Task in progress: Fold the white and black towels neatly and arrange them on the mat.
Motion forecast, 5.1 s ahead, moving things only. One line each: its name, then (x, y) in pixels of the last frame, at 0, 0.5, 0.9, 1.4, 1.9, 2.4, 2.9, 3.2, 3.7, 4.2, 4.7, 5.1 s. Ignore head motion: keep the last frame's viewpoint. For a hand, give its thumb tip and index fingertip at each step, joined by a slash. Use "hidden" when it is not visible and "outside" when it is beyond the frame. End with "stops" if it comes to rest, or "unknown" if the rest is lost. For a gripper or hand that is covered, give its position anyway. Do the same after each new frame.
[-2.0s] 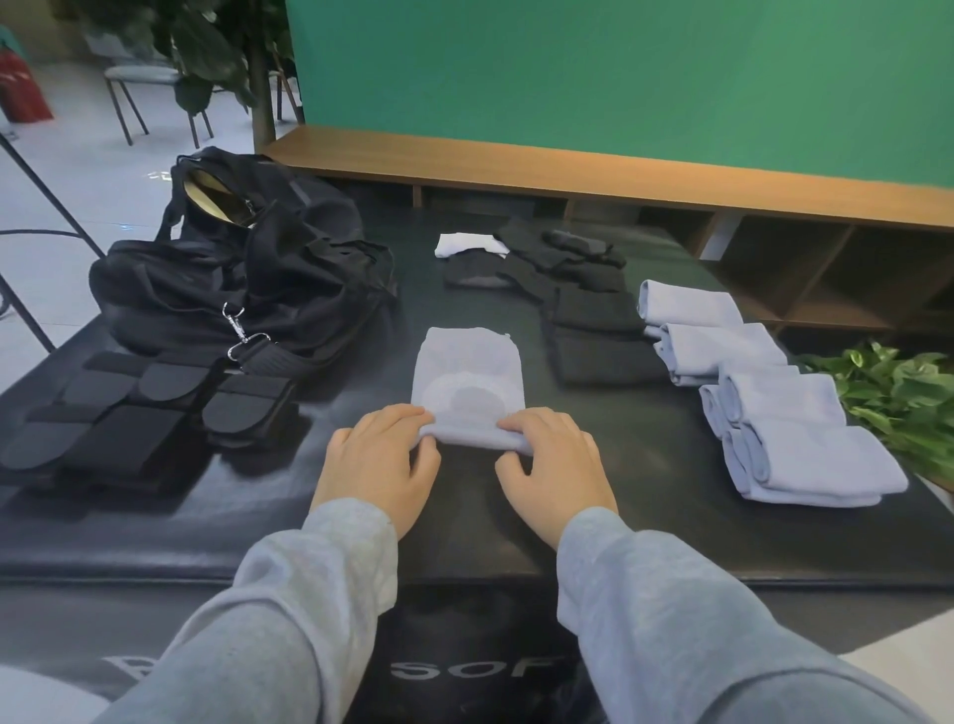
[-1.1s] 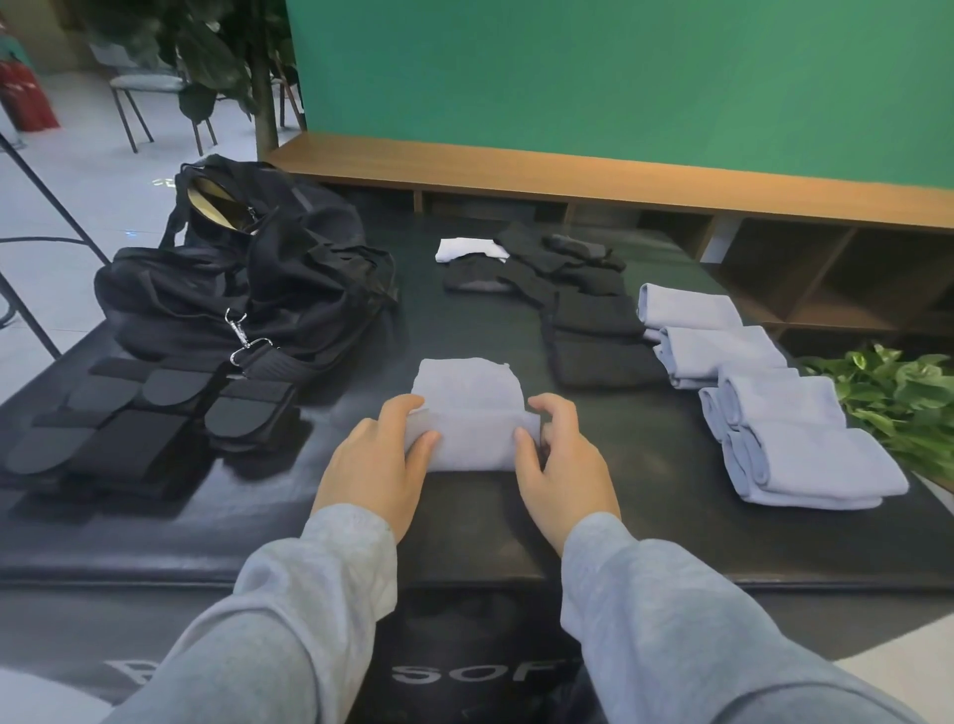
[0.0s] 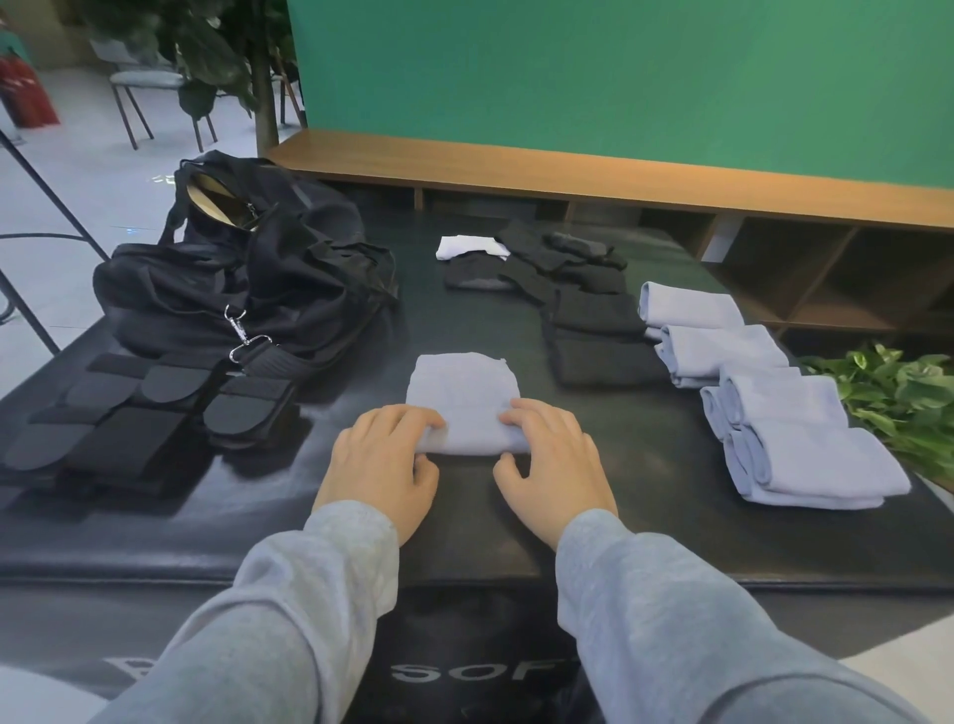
white towel: (464, 406) (468, 415) (471, 438) (474, 442) (464, 439) (524, 480) (640, 488) (655, 485) (661, 486) (725, 511) (828, 516) (814, 512)
folded white towel stack: (818, 463) (818, 463) (818, 463) (818, 463) (818, 463) (818, 463) (818, 463) (809, 456) (792, 430) stops
left hand: (416, 453)/(437, 419) (424, 427)/(407, 393) (420, 421)/(398, 389) (426, 436)/(425, 431) (445, 442)/(456, 394) (526, 509)/(523, 442) (655, 528)/(646, 456) (689, 538)/(649, 455) (692, 534)/(638, 453) (694, 542)/(711, 516) (828, 571)/(830, 563) (764, 544)/(763, 474)
right hand: (506, 451)/(496, 410) (512, 429)/(510, 421) (520, 417)/(542, 425) (535, 423)/(519, 422) (482, 443)/(485, 392) (551, 503)/(556, 441) (817, 517)/(814, 449) (782, 500)/(771, 447) (766, 471)/(760, 421) (861, 466)/(882, 423) (901, 558)/(854, 530) (887, 555)/(850, 511)

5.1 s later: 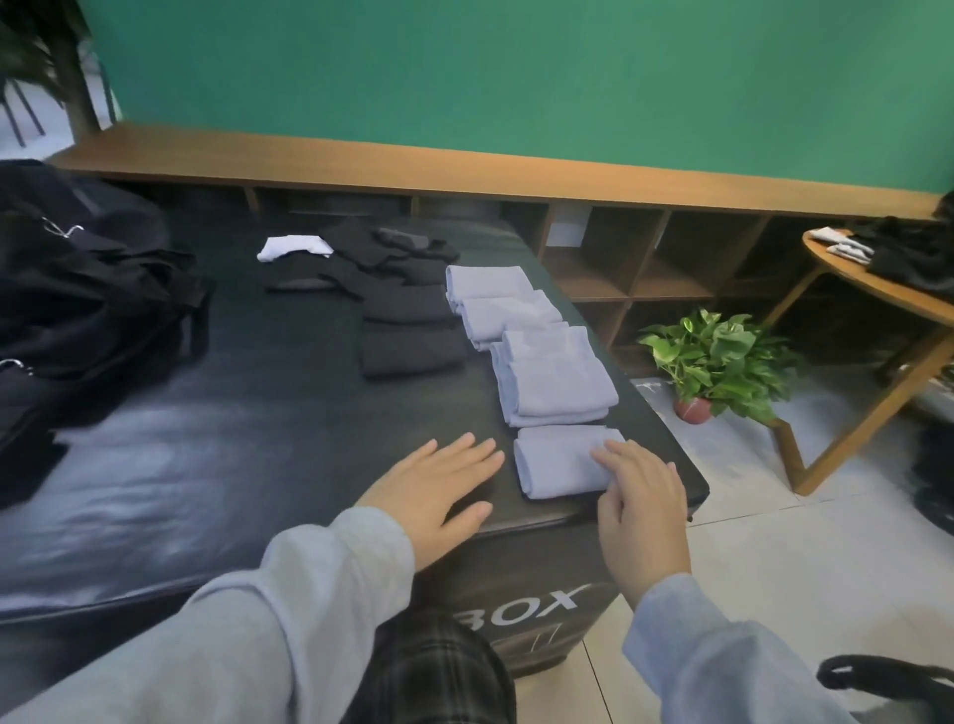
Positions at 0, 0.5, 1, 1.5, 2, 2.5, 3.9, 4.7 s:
white towel: (568, 461) (589, 454) stops
black towel with gray patch: (407, 240) (407, 240) (407, 240) (407, 240) (407, 240) (407, 240) (407, 240) (332, 240)
white towel: (294, 246) (294, 246) (294, 246) (294, 246) (294, 246) (294, 246) (294, 246) (228, 304)
bunch of loose black towels: (358, 255) (358, 255) (358, 255) (358, 255) (358, 255) (358, 255) (366, 252) (315, 273)
left hand: (499, 495)/(511, 435) (266, 423)/(278, 373) (254, 397)/(256, 348) (245, 397)/(255, 356) (246, 378)/(238, 348) (332, 298)/(331, 256) (393, 275)/(382, 251) (336, 284)/(310, 270)
right hand: (617, 487)/(591, 456) (372, 455)/(360, 434) (332, 403)/(323, 382) (375, 330)/(381, 304) (396, 336)/(400, 303) stops

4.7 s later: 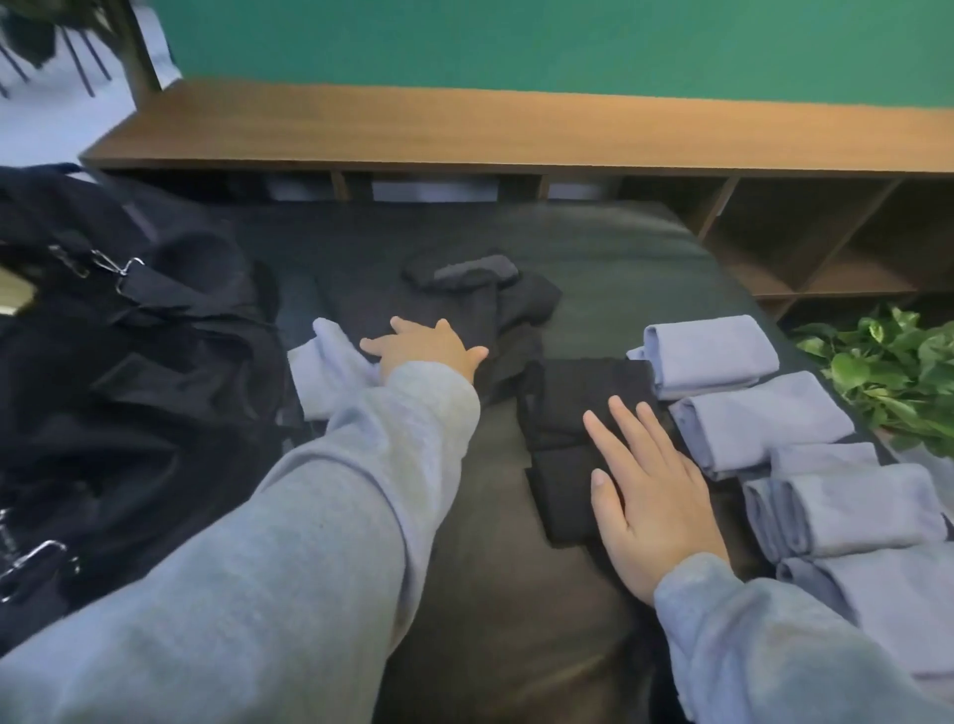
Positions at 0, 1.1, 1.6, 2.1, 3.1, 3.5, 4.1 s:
black towel with gray patch: (465, 275) (384, 306) (395, 309) (381, 272) outside outside outside
white towel: (328, 373) (313, 478) (381, 505) stops
bunch of loose black towels: (440, 321) (400, 371) (428, 360) (399, 352) stops
left hand: (475, 347)/(433, 316) (480, 426)/(447, 382) (426, 373)/(395, 317) (419, 399)/(355, 295) outside outside outside/(348, 704)
right hand: (604, 472)/(582, 402) (601, 475)/(583, 409) (598, 474)/(584, 408) (600, 477)/(584, 411) outside/(505, 703) outside outside/(488, 654)

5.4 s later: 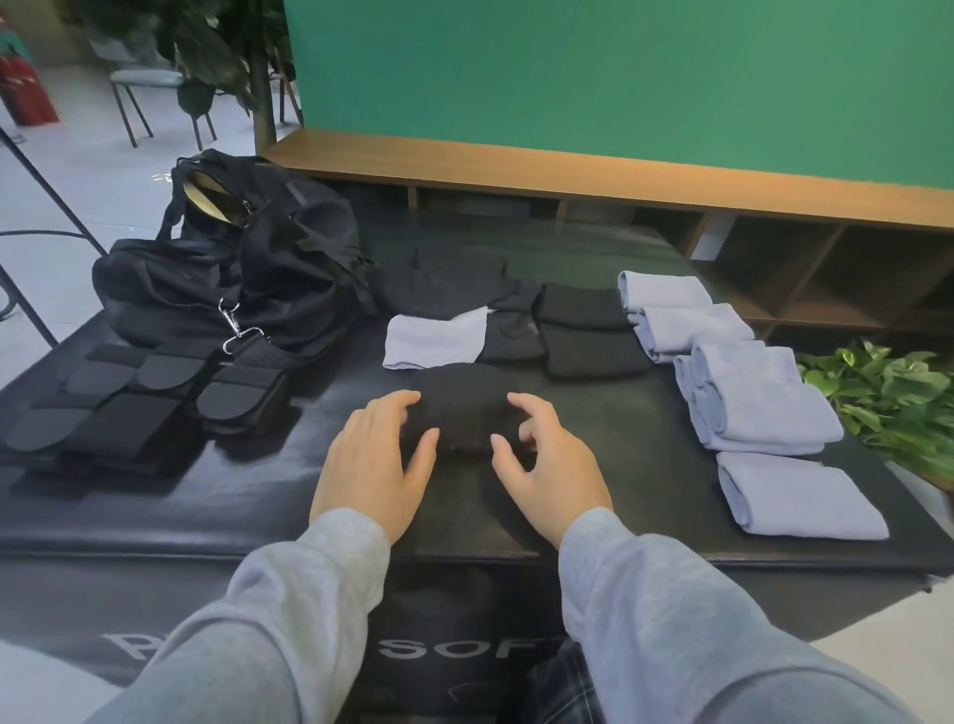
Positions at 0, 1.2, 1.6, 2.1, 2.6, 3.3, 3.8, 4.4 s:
black towel with gray patch: (464, 408) (468, 417) (479, 444) (487, 454) (486, 451) (482, 439) (475, 434) (470, 435)
left hand: (430, 427)/(413, 389) (430, 450)/(403, 393) (454, 500)/(444, 443) (446, 501)/(430, 455) (442, 468)/(426, 451) (427, 501)/(448, 464) (417, 448)/(427, 428) (426, 450)/(399, 441)
right hand: (494, 438)/(506, 392) (506, 453)/(527, 414) (518, 497)/(545, 444) (535, 492)/(564, 516) (537, 475)/(553, 487) (513, 498)/(509, 469) (536, 459)/(535, 468) (526, 438)/(554, 473)

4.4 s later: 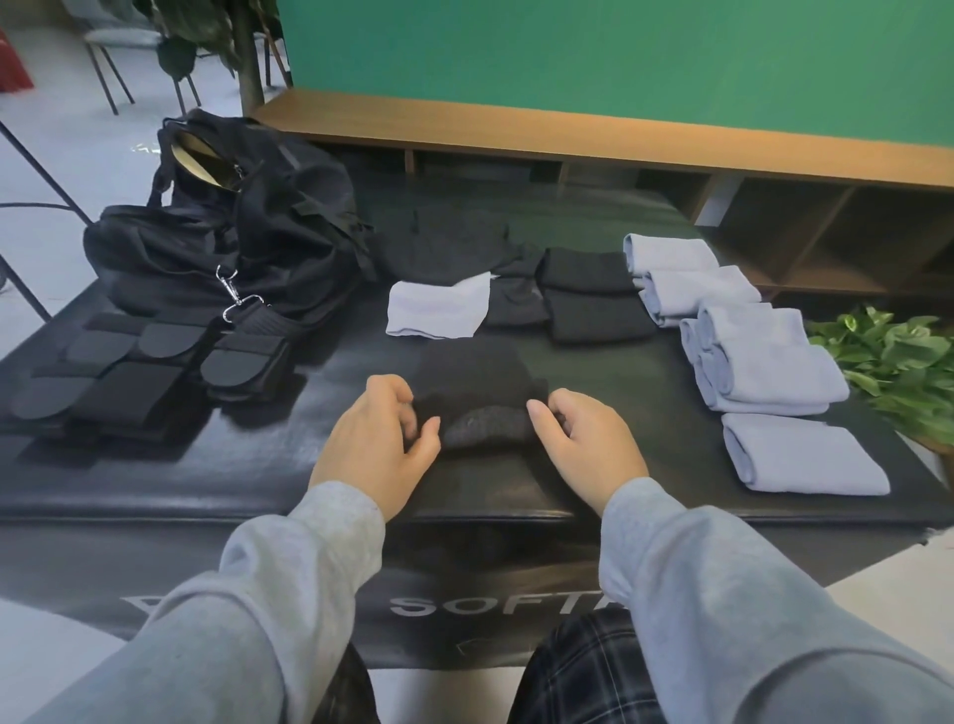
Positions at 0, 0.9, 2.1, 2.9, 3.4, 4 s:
black towel with gray patch: (477, 399) (484, 390) (493, 407) (494, 400) (490, 400) (498, 398)
left hand: (433, 415)/(406, 405) (465, 433)/(461, 369) (446, 408)/(433, 386) (457, 422)/(457, 393) (464, 408)/(464, 359) (470, 420)/(443, 368)
right hand: (533, 402)/(561, 436) (528, 410)/(514, 396) (537, 417)/(540, 424) (533, 405)/(522, 357) (508, 418)/(515, 359) (517, 409)/(539, 381)

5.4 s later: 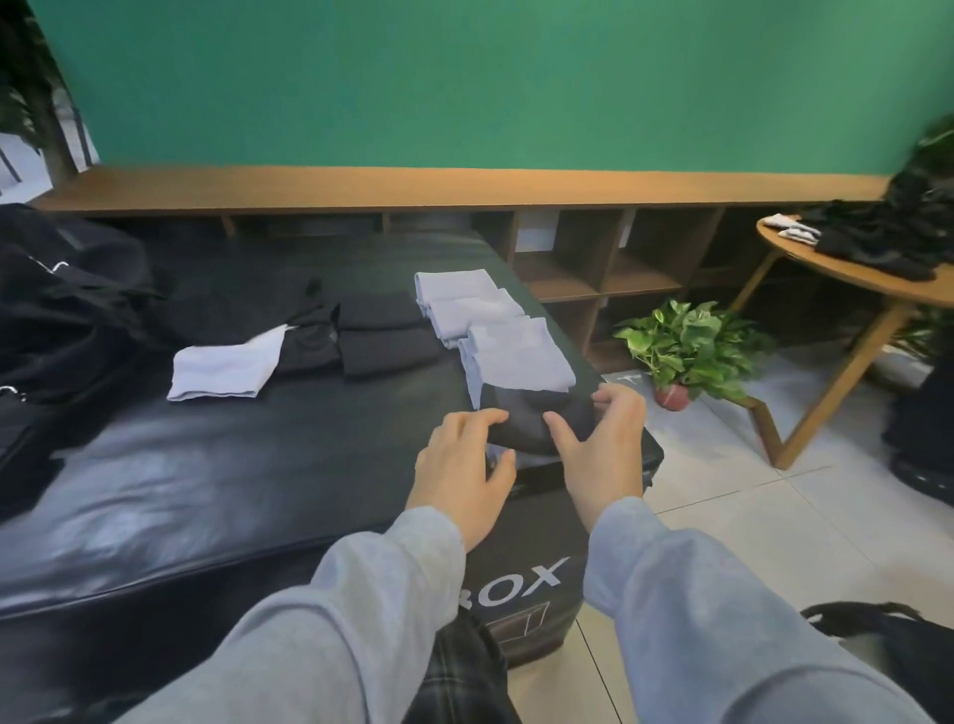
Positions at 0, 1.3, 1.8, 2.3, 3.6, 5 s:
black towel with gray patch: (537, 419) (514, 414) (544, 418) stops
white towel: (227, 367) (227, 367) (227, 367) (227, 367) (219, 397) (261, 437)
black towel: (309, 348) (309, 348) (309, 348) (309, 348) (292, 369) (190, 383)
left hand: (507, 442)/(505, 403) (347, 411)/(373, 408) (240, 433)/(254, 416) (257, 402)/(241, 371) (219, 436)/(238, 418) (232, 495)/(260, 470)
right hand: (554, 413)/(591, 396) (516, 423)/(494, 394) (321, 432)/(336, 397) (317, 412)/(321, 387) (277, 444)/(285, 400) (269, 506)/(267, 493)

